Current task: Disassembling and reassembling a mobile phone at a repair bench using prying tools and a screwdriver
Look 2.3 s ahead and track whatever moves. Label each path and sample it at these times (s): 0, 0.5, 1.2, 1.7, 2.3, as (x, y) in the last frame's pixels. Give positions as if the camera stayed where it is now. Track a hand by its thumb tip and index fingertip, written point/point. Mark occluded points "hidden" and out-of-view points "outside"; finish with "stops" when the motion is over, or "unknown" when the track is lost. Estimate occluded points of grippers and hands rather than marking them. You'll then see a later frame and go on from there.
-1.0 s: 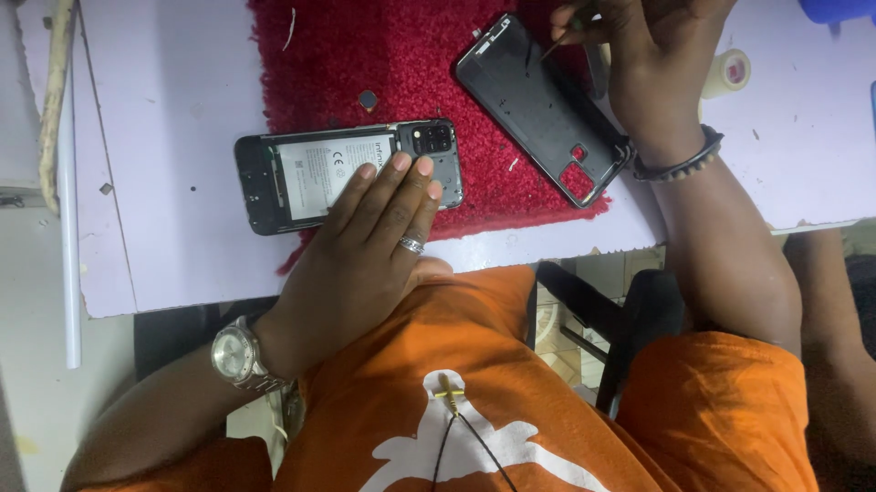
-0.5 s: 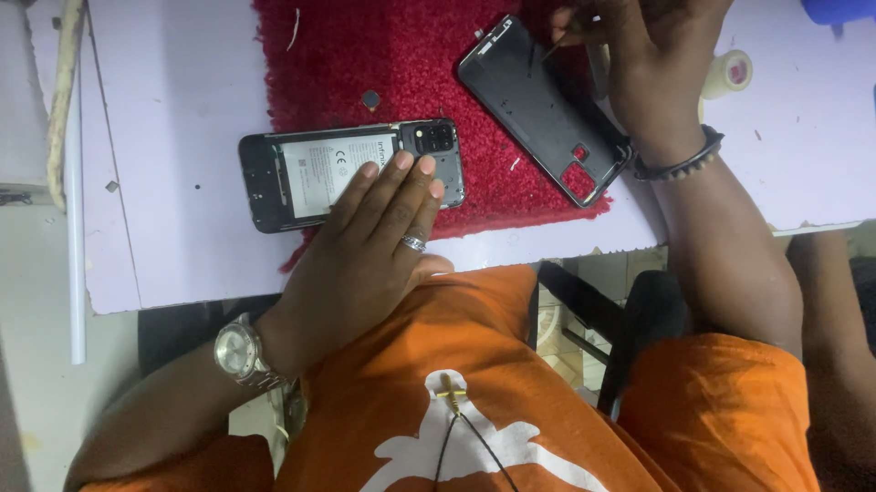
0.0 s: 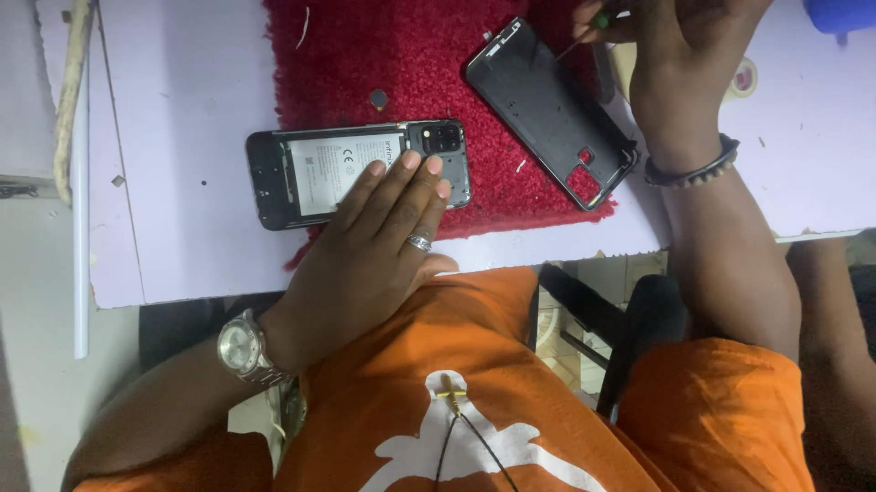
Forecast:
green-handled screwdriver: (601, 21) (568, 77) (528, 110) stops
left hand: (461, 269)/(449, 182) (456, 253)/(447, 182) stops
right hand: outside (537, 77)/outside (494, 145)/(566, 61) stops

